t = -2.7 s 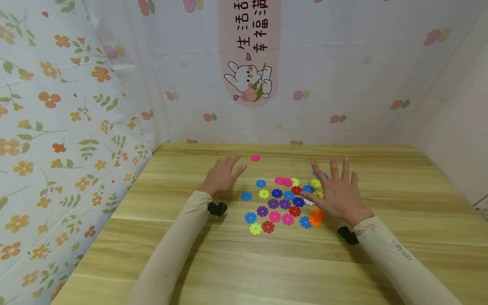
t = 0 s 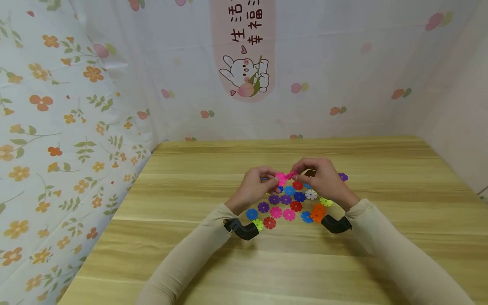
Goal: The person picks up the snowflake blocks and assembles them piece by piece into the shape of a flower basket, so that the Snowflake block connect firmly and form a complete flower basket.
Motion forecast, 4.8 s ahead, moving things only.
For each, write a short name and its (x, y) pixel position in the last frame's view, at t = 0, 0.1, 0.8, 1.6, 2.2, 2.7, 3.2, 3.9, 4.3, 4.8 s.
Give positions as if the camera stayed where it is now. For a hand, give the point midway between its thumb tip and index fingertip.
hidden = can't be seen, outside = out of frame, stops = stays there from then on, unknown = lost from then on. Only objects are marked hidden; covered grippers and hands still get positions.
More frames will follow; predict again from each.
pink snowflake block: (281, 179) (281, 179) (282, 181) (276, 178) (280, 182) (281, 185) (281, 184) (272, 180) stops
pink snowflake block: (290, 175) (289, 178) (287, 178) (275, 170) (280, 173) (280, 177) (282, 177) (267, 175) stops
pink snowflake block: (289, 214) (289, 214) (289, 214) (290, 214) (288, 177) (286, 179) (285, 181) (271, 170) stops
pink snowflake block: (276, 212) (276, 212) (276, 212) (276, 212) (276, 212) (276, 212) (276, 212) (276, 212) (276, 211) (280, 177)
left hand: (283, 179) (283, 179) (285, 176) (281, 172) (283, 176) (284, 179) (285, 178) (271, 174) stops
right hand: (295, 177) (294, 179) (291, 181) (288, 213) (293, 178) (293, 180) (290, 181) (281, 206) (275, 214) (286, 181)

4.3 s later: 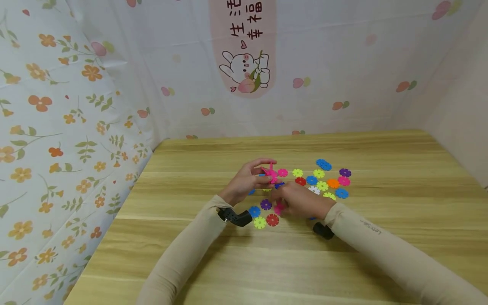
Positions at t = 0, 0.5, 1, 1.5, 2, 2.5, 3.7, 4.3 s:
pink snowflake block: (272, 177) (273, 178) (276, 181) (278, 180) (279, 182) (270, 179) (279, 181) (284, 181)
pink snowflake block: (271, 168) (273, 169) (276, 172) (278, 172) (280, 174) (268, 174) hidden hidden
pink snowflake block: (278, 208) (282, 174) (282, 173) (282, 174) (283, 177) (272, 171) hidden hidden
pink snowflake block: (344, 180) (344, 180) (344, 180) (344, 180) (344, 180) hidden (324, 174) (293, 178)
left hand: (277, 169) (277, 171) (280, 174) (282, 174) (284, 178) (273, 174) (286, 175) (292, 178)
right hand: (277, 211) (288, 177) (288, 174) (290, 175) (287, 176) (316, 173) (329, 175) (297, 178)

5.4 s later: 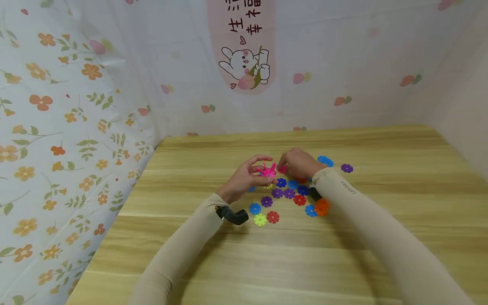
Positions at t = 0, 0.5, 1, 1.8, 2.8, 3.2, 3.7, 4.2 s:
pink snowflake block: (269, 174) (269, 173) (271, 173) (271, 172) (258, 170) (261, 173) (265, 175) (271, 175)
pink snowflake block: (282, 169) (283, 169) (282, 167) (279, 170) (264, 166) (267, 166) (271, 168) hidden
white snowflake block: (314, 187) (314, 187) (314, 187) (314, 187) (314, 187) (312, 186) (310, 183) (284, 174)
left hand: (275, 169) (274, 168) (277, 168) (277, 167) (265, 167) (269, 170) (274, 172) (280, 171)
right hand: (284, 169) (286, 169) (286, 168) (282, 171) (315, 187) (313, 190) (312, 186) (288, 172)

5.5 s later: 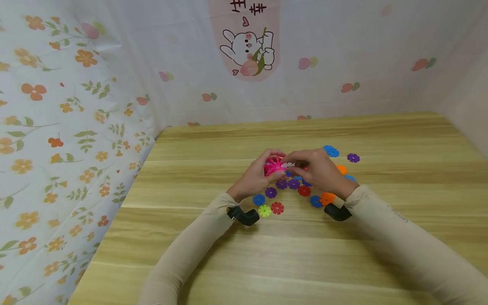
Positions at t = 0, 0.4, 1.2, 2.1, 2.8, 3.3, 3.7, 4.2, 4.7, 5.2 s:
pink snowflake block: (276, 167) (265, 170) (271, 170) (276, 169) (279, 171) (270, 166) (271, 172) (277, 174) (279, 171) (283, 171)
white snowflake block: (287, 164) (268, 160) (275, 161) (281, 161) (286, 163) (275, 157) (275, 163) (281, 165) (282, 162) (286, 162)
red snowflake block: (304, 191) (304, 191) (305, 188) (295, 168) (290, 168) (282, 162) (281, 167) (288, 170) (289, 166) (293, 165)
light blue snowflake block: (316, 201) (316, 201) (316, 201) (316, 201) (316, 201) (316, 201) (316, 201) (315, 196) (297, 174) (292, 173)
left hand: (287, 163) (276, 162) (276, 154) (290, 169) (294, 170) (284, 166) (284, 171) (291, 173) (295, 170) (300, 170)
right hand: (289, 167) (306, 192) (304, 194) (298, 170) (294, 170) (303, 180) (318, 202) (317, 197) (303, 178) (295, 175)

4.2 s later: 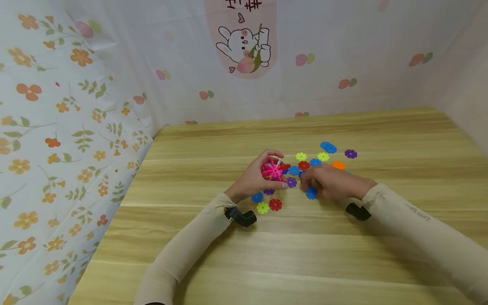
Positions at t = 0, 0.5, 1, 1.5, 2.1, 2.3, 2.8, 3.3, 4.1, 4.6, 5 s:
pink snowflake block: (274, 171) (276, 169) (280, 168) (286, 162) (281, 158) (280, 170) (285, 162) (290, 166) (278, 169) stops
white snowflake block: (278, 162) (279, 159) (283, 159) (288, 149) (288, 147) (283, 165) (287, 152) (290, 155) (274, 155) stops
red snowflake block: (285, 167) (286, 163) (290, 162) (295, 154) (296, 151) (289, 162) (294, 154) (296, 156) (281, 157) stops
light blue snowflake block: (312, 192) (294, 171) (289, 170) (296, 161) (292, 161) (294, 157) (297, 158) (300, 160) (287, 161) stops
orange snowflake block: (322, 194) (322, 194) (322, 194) (322, 194) (322, 194) (322, 194) (322, 194) (322, 194) (323, 190) (321, 185) (316, 178)
left hand: (289, 170) (292, 167) (297, 167) (281, 155) (285, 152) (287, 154) (287, 154) (289, 153) (284, 158) (281, 163) (283, 163)
right hand: (314, 194) (300, 174) (292, 172) (301, 163) (300, 161) (301, 163) (302, 160) (304, 161) (326, 194) (323, 189) (317, 179)

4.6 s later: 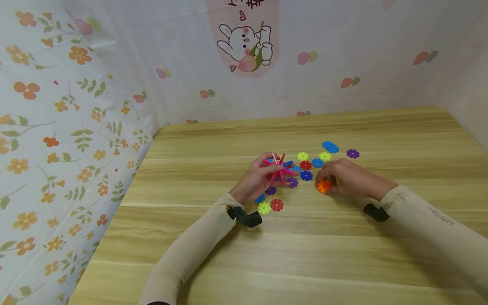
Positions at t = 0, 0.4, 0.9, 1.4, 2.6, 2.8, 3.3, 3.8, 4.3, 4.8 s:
white snowflake block: (274, 158) (274, 159) (280, 159) (280, 161) hidden hidden hidden (272, 166) stops
red snowflake block: (282, 158) (281, 159) (287, 159) (287, 162) hidden hidden (278, 158) (278, 163) stops
light blue snowflake block: (287, 164) (288, 164) (293, 166) (293, 167) (276, 159) (278, 158) (285, 159) (285, 164) stops
orange snowflake block: (323, 186) (318, 180) (304, 162) (300, 166) (278, 152) (280, 152) (287, 153) (289, 156) (287, 159) (287, 160)
orange snowflake block: (327, 187) (327, 187) (327, 187) (327, 187) (324, 180) (318, 179) (301, 160) (299, 164) (297, 167) (298, 169)
right hand: (325, 190) (319, 180) (308, 160) (302, 167) (323, 184) (320, 178) (304, 157) (303, 163) (302, 167) (302, 168)

